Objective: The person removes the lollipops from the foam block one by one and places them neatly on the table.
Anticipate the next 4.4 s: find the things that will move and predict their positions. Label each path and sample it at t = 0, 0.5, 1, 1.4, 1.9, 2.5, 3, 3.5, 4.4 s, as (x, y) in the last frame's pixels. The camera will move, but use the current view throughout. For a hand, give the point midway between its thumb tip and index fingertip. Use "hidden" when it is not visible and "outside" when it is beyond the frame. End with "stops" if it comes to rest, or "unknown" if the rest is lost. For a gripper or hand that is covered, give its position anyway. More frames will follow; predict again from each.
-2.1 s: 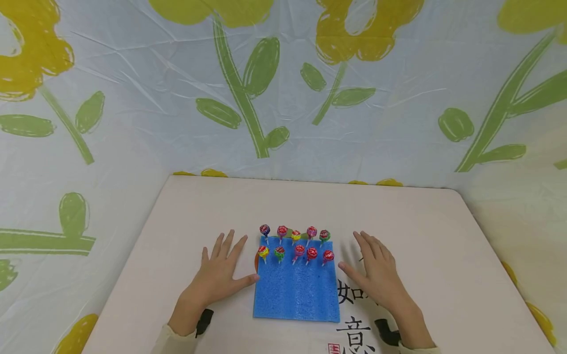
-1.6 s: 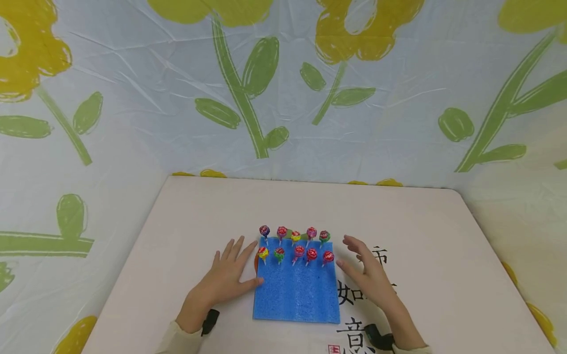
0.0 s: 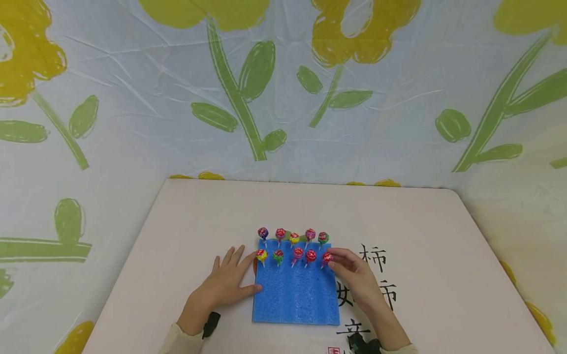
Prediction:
pink lollipop: (327, 260) (329, 257) (343, 245) (357, 234) stops
right hand: (338, 257) (340, 255) (356, 244) (369, 231) (367, 226) (365, 227) (366, 228) (372, 226) (351, 237)

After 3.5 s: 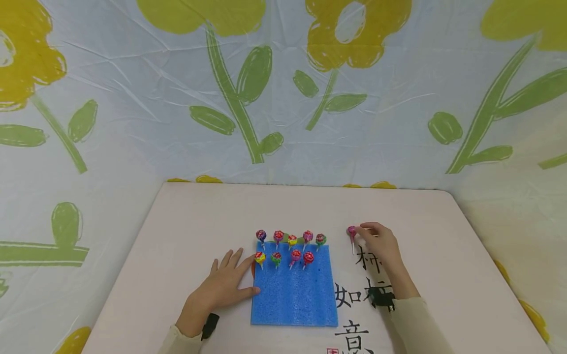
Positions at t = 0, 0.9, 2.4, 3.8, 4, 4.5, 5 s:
red lollipop: (308, 259) (308, 259) (308, 258) (317, 251) (320, 249) (341, 238) (363, 228)
right hand: (369, 227) (348, 237) (319, 257) (329, 249) (332, 247) (354, 236) (376, 225)

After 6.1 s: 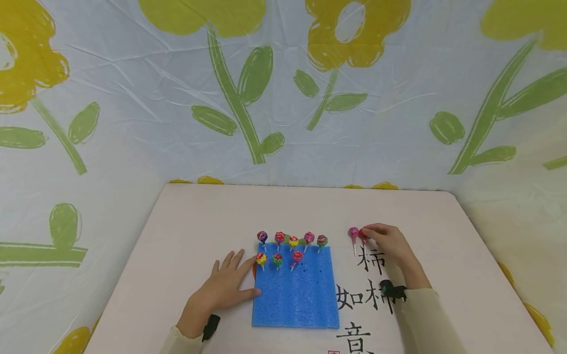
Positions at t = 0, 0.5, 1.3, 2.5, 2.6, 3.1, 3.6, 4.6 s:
right hand: (373, 229) (375, 228) (377, 223) (324, 243) (319, 245) (309, 253) (307, 256) (316, 249)

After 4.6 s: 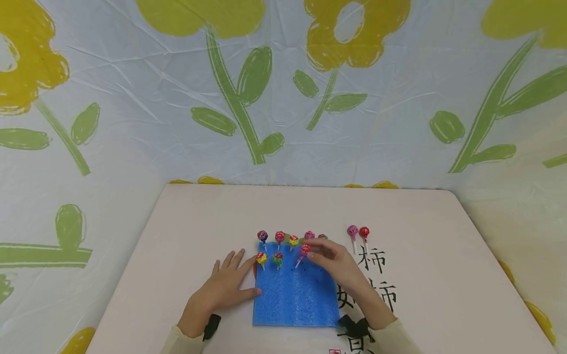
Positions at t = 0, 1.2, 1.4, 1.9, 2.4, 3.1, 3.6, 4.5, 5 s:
pink lollipop: (305, 251) (376, 228) (378, 229) (374, 233) stops
right hand: (316, 249) (389, 223) (389, 224) (385, 227) (384, 228) (387, 222) (360, 222) (315, 237) (298, 248)

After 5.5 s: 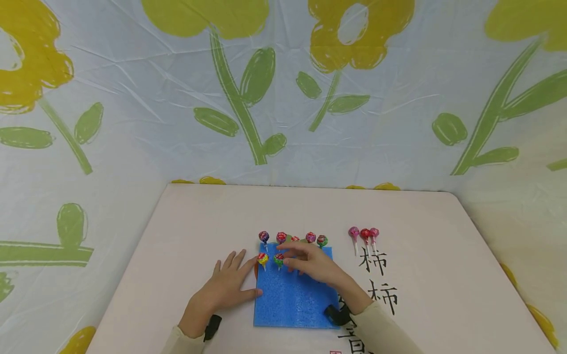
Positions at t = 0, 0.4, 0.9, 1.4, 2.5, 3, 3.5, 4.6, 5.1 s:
green lollipop: (279, 260) (279, 260) (279, 260) (281, 257) (331, 237) (369, 227) (384, 231) stops
right hand: (290, 255) (290, 256) (288, 258) (292, 253) (344, 233) (381, 225) (396, 227) stops

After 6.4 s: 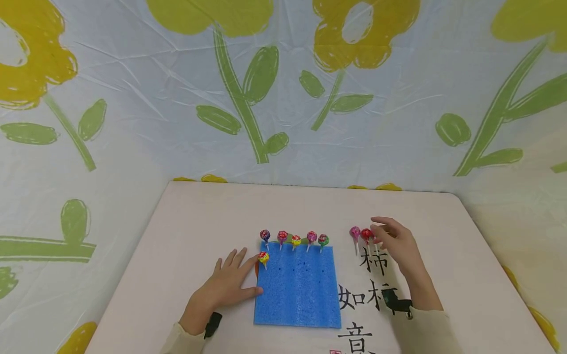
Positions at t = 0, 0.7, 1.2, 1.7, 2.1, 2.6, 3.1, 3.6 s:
yellow lollipop: (263, 258) (263, 258) (263, 258) (263, 258) (263, 258) (264, 257) (279, 250) (324, 238)
right hand: (382, 222) (326, 228) (290, 241) (275, 253) (272, 255) (273, 255) (288, 248) (336, 235)

